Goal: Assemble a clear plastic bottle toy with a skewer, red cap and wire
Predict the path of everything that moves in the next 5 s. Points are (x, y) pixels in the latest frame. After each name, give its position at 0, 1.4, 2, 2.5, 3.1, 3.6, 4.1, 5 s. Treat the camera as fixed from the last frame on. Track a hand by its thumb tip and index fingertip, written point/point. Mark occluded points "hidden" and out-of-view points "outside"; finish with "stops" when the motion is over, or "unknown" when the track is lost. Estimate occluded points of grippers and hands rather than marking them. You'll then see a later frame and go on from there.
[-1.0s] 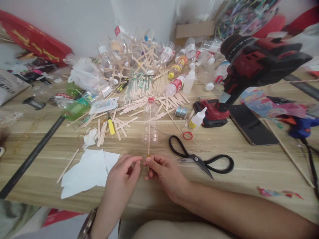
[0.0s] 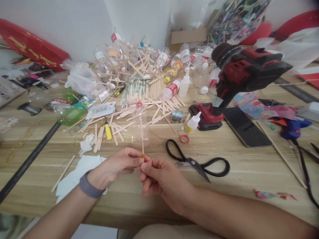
clear plastic bottle toy with skewer and red cap: (142, 129) (146, 132) (140, 141) (140, 158) (133, 154) (121, 146) (125, 146) (125, 146)
right hand: (139, 164)/(142, 174) (159, 150)/(162, 151) (137, 164)/(139, 145) (159, 143)/(159, 128) (162, 142)/(161, 149) (148, 170)/(150, 179) (144, 195)/(152, 186) (143, 188)/(151, 192)

